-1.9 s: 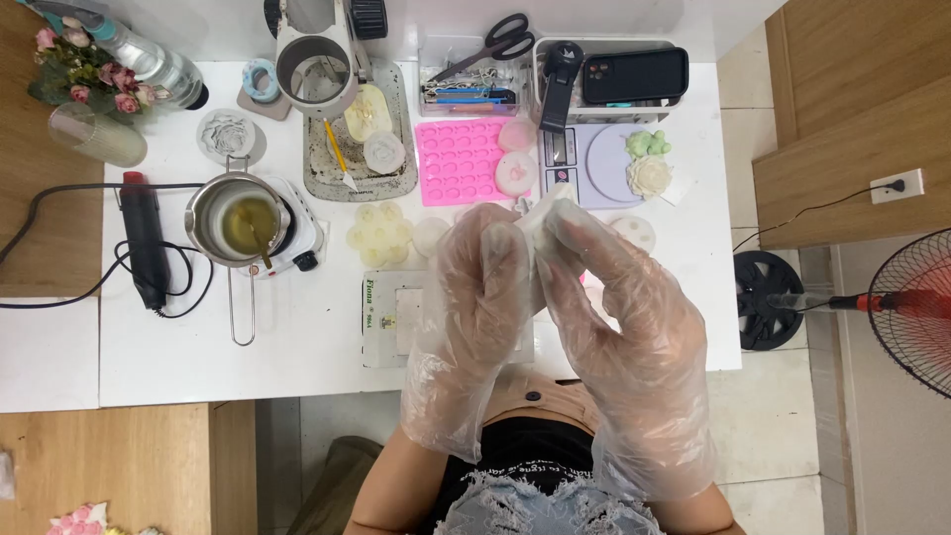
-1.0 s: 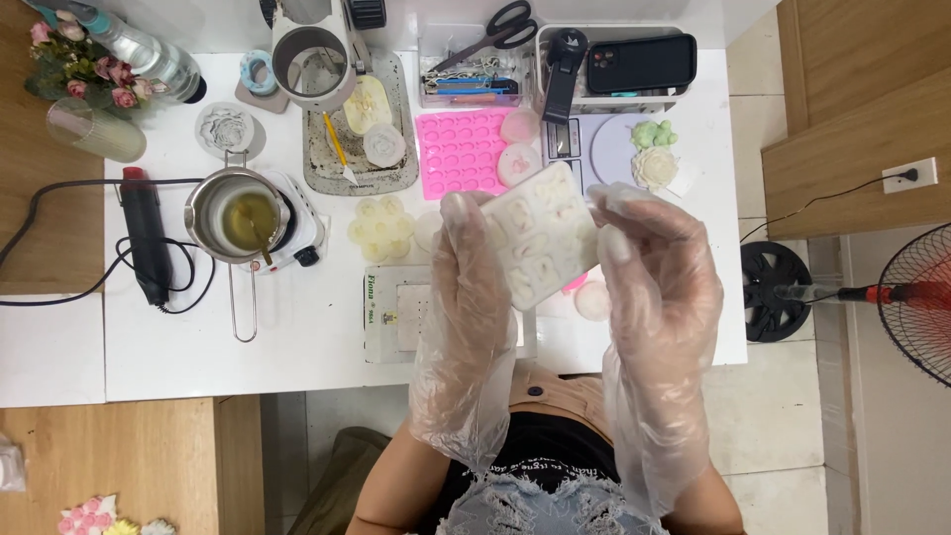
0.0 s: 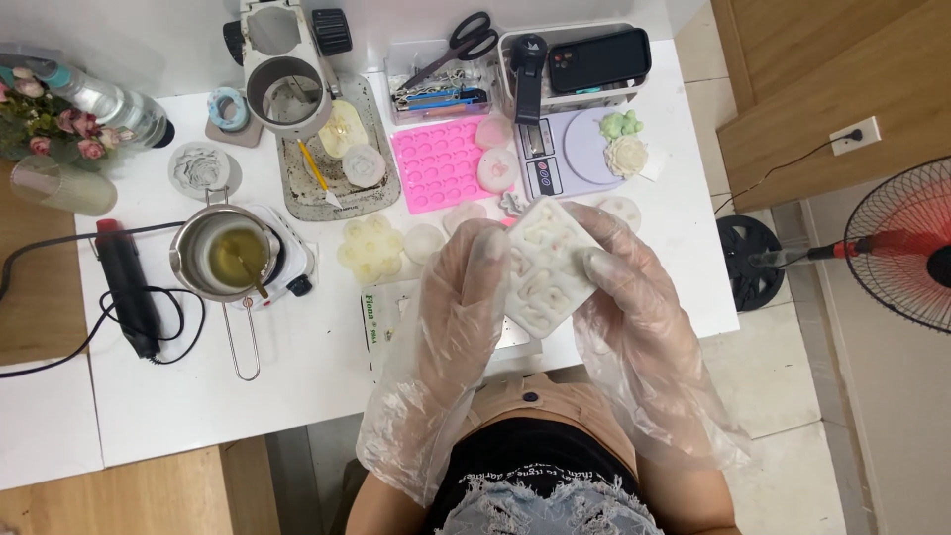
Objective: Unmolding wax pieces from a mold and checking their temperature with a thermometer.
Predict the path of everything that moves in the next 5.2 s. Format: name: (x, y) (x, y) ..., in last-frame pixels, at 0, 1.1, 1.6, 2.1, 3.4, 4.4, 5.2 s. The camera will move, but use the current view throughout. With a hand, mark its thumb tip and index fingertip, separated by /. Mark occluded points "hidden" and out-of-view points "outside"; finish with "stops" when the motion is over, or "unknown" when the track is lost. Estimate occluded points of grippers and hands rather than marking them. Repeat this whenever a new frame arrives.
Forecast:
white square silicone mold: (547, 267) (492, 202) (538, 225) (540, 255) (553, 252) (550, 305) (549, 259)
left hand: (497, 239)/(523, 248) (467, 230)/(455, 209) (524, 253)/(517, 229) (536, 263)/(526, 230) (533, 223)/(546, 246) (537, 237)/(550, 246) (509, 226)/(525, 223)
right hand: (595, 256)/(565, 212) (578, 235)/(548, 199) (603, 215)/(574, 194) (601, 230)/(573, 209) (567, 252)/(583, 194) (564, 247)/(563, 264) (601, 211)/(590, 242)

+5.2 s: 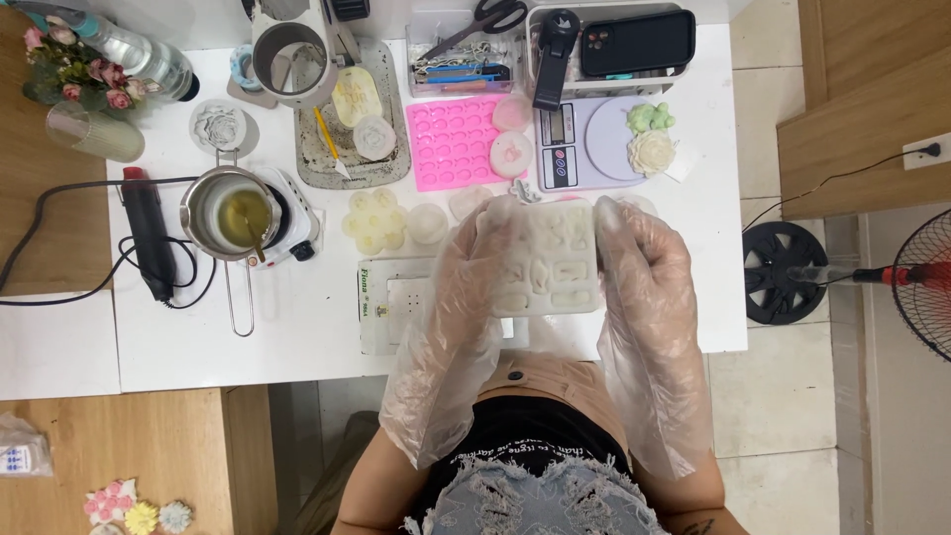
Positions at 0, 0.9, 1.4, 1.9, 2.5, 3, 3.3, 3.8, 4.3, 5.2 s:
white square silicone mold: (545, 259) (535, 264) (538, 265) (523, 211) (553, 275) (545, 245) (569, 258) (587, 275) (583, 281) (569, 265)
left hand: (506, 219)/(527, 217) (554, 254)/(535, 234) (561, 257)/(539, 237) (509, 222)/(503, 195) (561, 240)/(553, 242) (520, 214)/(518, 211) (535, 202)/(540, 225) (570, 223)/(574, 243) (552, 214)/(567, 241) (540, 190)/(548, 239)
right hand: (608, 214)/(593, 246) (586, 242)/(580, 240) (598, 241)/(577, 245) (593, 227)/(572, 221) (593, 236)/(584, 241) (592, 232)/(601, 188) (620, 229)/(619, 202) (612, 227)/(613, 214) (609, 227)/(599, 220) (599, 218)/(587, 225)

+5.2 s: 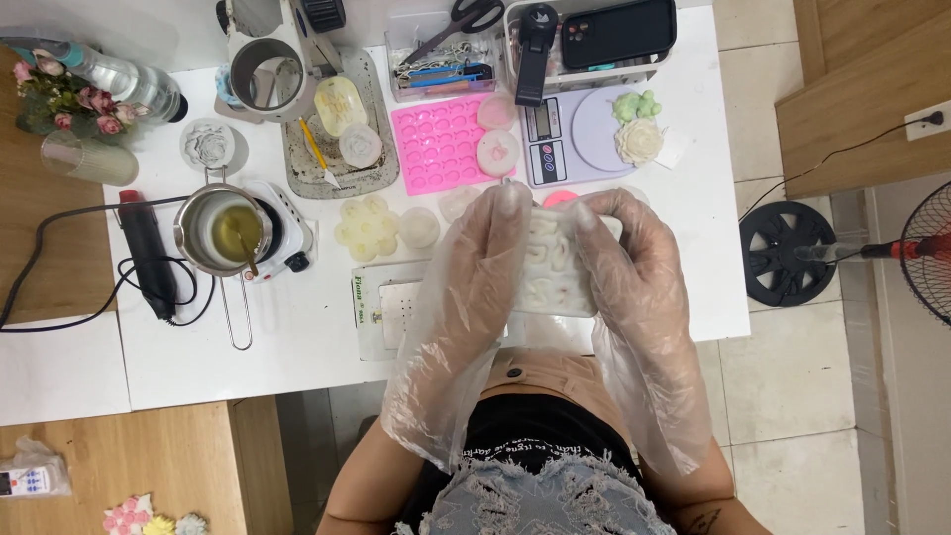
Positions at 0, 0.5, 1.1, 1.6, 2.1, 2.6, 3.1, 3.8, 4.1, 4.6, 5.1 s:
white square silicone mold: (553, 263) (544, 268) (546, 281) (538, 277) (535, 271) (539, 268) (549, 272) (542, 281) stops
left hand: (515, 190)/(530, 238) (508, 186)/(540, 221) (509, 190)/(550, 222) (499, 203)/(533, 218) (512, 267)/(512, 207) (491, 209)/(544, 206) (515, 210)/(526, 241) (521, 278)/(528, 219) (514, 226)/(543, 212) (531, 277)/(529, 222) (507, 211)/(545, 206)
right hand: (581, 213)/(571, 221) (572, 226)/(559, 230) (566, 253)/(558, 241) (555, 252)/(548, 241) (552, 248)/(549, 235) (553, 246)/(550, 235) (551, 244)/(553, 237) (556, 257)/(555, 246) (556, 257)/(556, 246) (545, 248)/(559, 247) (543, 251)/(564, 252)

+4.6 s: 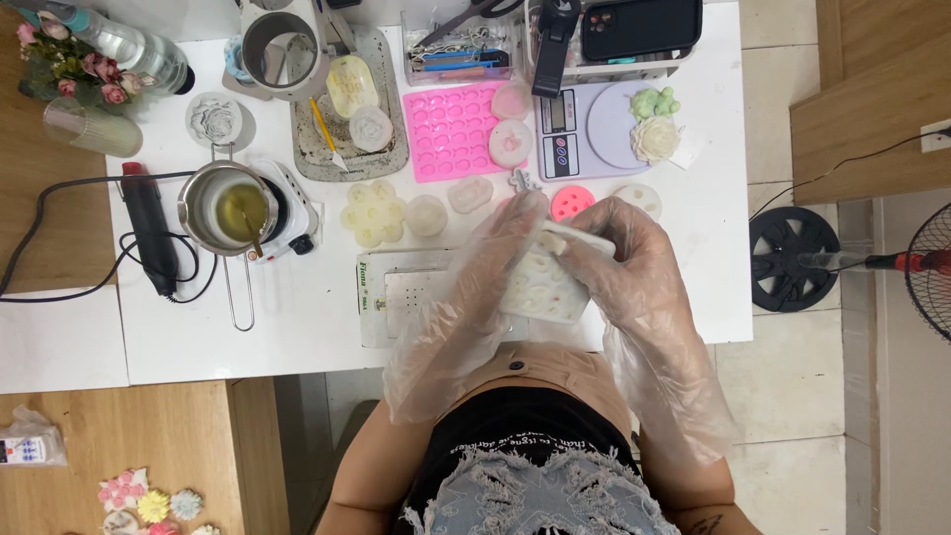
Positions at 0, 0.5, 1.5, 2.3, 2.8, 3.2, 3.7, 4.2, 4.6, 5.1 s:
white square silicone mold: (550, 275) (550, 276) (552, 277) (552, 283) (552, 315) (565, 298) (584, 296) (587, 301) stops
small white wax piece: (553, 244) (549, 243) (555, 253) (570, 267) (571, 272) (589, 256) (603, 260) (604, 252) (608, 254) (610, 257)
left hand: (539, 271)/(541, 215) (518, 202)/(556, 198) (526, 271)/(546, 213) (548, 304)/(543, 205) (523, 314)/(553, 241) (526, 282)/(558, 216) (590, 298)/(602, 228) (589, 267)/(599, 236) (611, 310)/(599, 238) (566, 254)/(606, 236)
right hand: (554, 242)/(568, 241) (552, 244)/(573, 246) (558, 252)/(572, 249) (585, 265)/(575, 240) (588, 312)/(584, 252) (600, 278)/(606, 246) (596, 265)/(614, 237) (600, 262)/(617, 234) (604, 264)/(627, 240) (608, 266)/(633, 243)

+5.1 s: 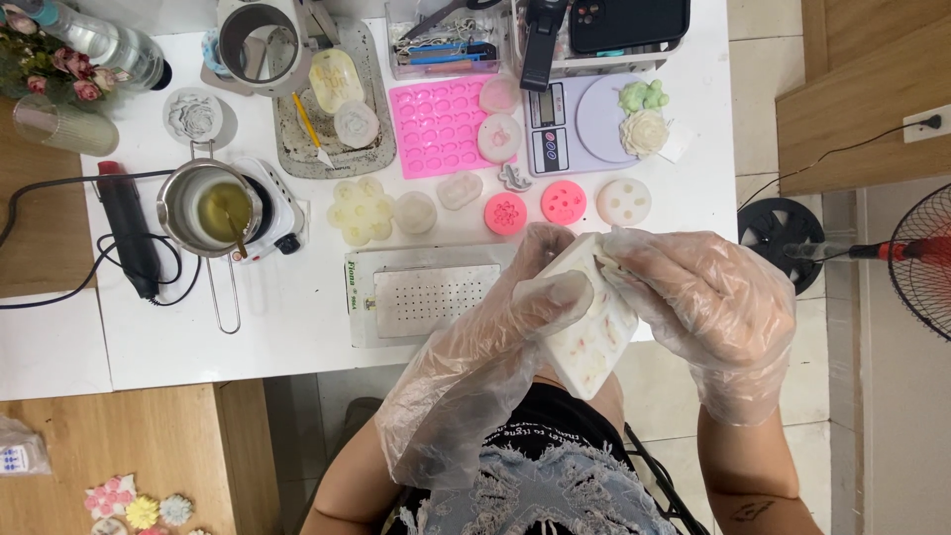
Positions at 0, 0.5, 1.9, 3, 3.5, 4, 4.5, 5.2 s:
white square silicone mold: (584, 317) (587, 322) (457, 301) (462, 295) stops
small white wax piece: (606, 262) (620, 267) (558, 241) (533, 236) (533, 233) (544, 222) (615, 156) hidden
left hand: (561, 270)/(602, 242) (588, 279)/(592, 268) (453, 286)/(424, 263) (505, 255)/(514, 207) (524, 265)/(520, 202) (510, 237)/(519, 198) (444, 220)/(444, 185) (449, 233)/(432, 198)
right hand: (604, 270)/(630, 248) (624, 271)/(650, 254) (591, 236)/(567, 243) (555, 237)/(542, 237) (556, 239)/(546, 233) (573, 220)/(544, 228) (633, 155)/(620, 165) (610, 120)/(615, 117)

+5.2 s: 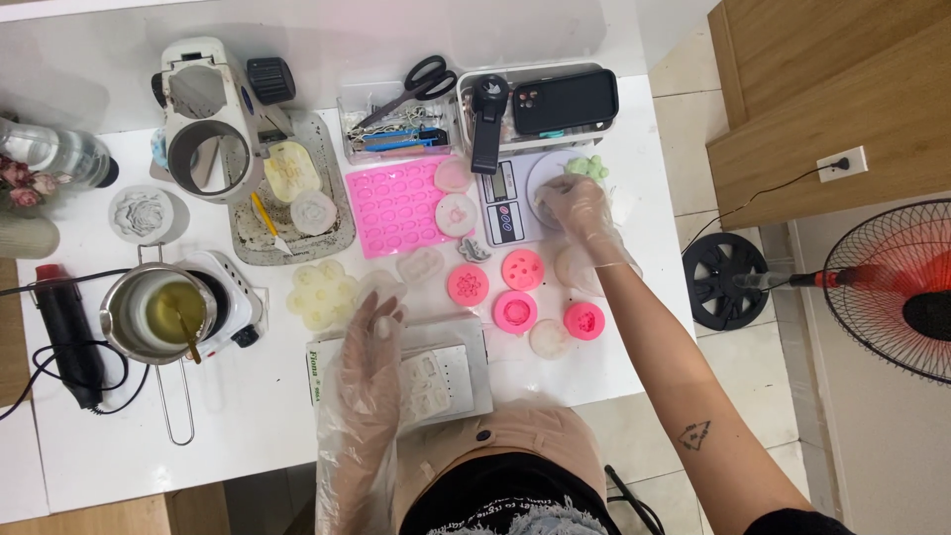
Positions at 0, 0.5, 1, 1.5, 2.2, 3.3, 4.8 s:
white square silicone mold: (421, 385) (421, 385) (421, 385) (390, 410) (429, 376) (372, 317) (324, 294)
black handheld thermometer: (487, 122) (487, 122) (487, 122) (487, 122) (487, 122) (496, 212) (403, 287)
left hand: (386, 328)/(370, 291) (395, 333)/(380, 291) (404, 409)/(352, 330) (414, 422)/(385, 353) (364, 303)/(434, 289) (330, 274)/(396, 248) (294, 266)/(328, 229)
right hand: (541, 194)/(546, 190) (553, 178)/(563, 176) (532, 280)/(540, 272) (468, 363)/(463, 344) (428, 298)/(425, 310) (488, 215)/(470, 208) (391, 307)/(412, 295)

